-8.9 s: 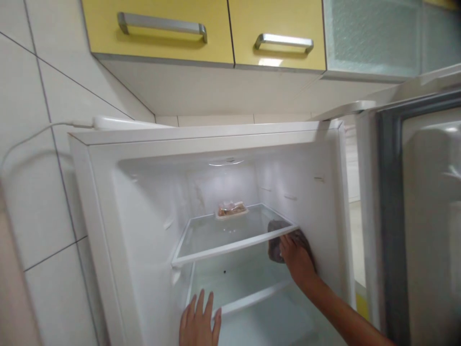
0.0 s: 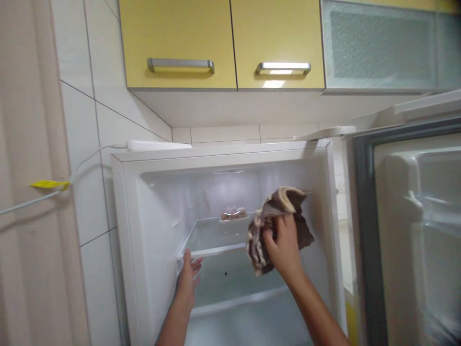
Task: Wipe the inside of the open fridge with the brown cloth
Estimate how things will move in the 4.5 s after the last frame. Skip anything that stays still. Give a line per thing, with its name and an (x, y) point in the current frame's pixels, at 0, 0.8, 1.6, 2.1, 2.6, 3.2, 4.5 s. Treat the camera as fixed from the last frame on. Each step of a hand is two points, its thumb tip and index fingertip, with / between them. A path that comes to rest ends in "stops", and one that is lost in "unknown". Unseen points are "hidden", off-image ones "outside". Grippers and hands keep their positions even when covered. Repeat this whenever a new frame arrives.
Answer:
brown patterned cloth: (278, 229) (221, 247) (249, 225) (261, 216) (236, 225) (201, 237) (266, 238)
right hand: (266, 227)/(268, 214) (204, 246)/(213, 238) unknown

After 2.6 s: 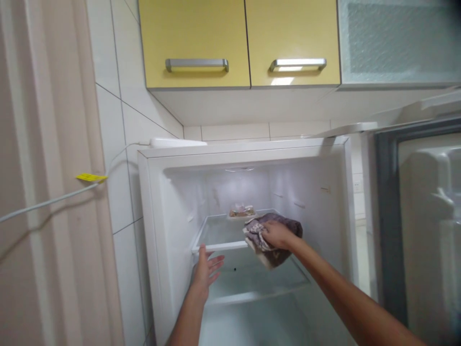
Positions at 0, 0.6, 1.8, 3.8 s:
brown patterned cloth: (246, 221) (213, 231) (278, 234) (191, 215)
left hand: (203, 245)/(215, 251) (203, 247)/(214, 250) (202, 246)/(214, 253) (208, 225)/(210, 220)

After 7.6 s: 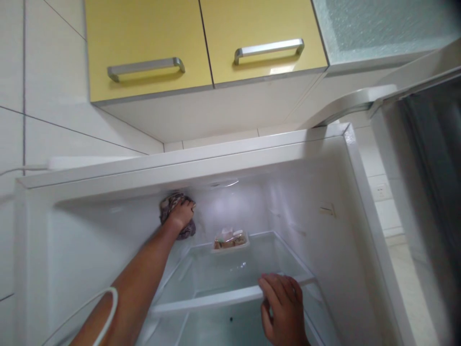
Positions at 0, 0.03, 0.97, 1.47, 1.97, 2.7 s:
brown patterned cloth: (177, 213) (177, 215) (145, 269) (180, 242) (186, 233) (201, 210)
left hand: (189, 216)/(191, 217) (188, 216)/(191, 217) (160, 280)/(173, 265) (190, 250)/(195, 250) (196, 233)/(200, 233) (215, 205)/(209, 196)
right hand: (268, 298)/(257, 283) (268, 298)/(257, 283) (277, 305)/(258, 284) (277, 304)/(259, 285) (273, 300)/(260, 285) (270, 298)/(259, 284)

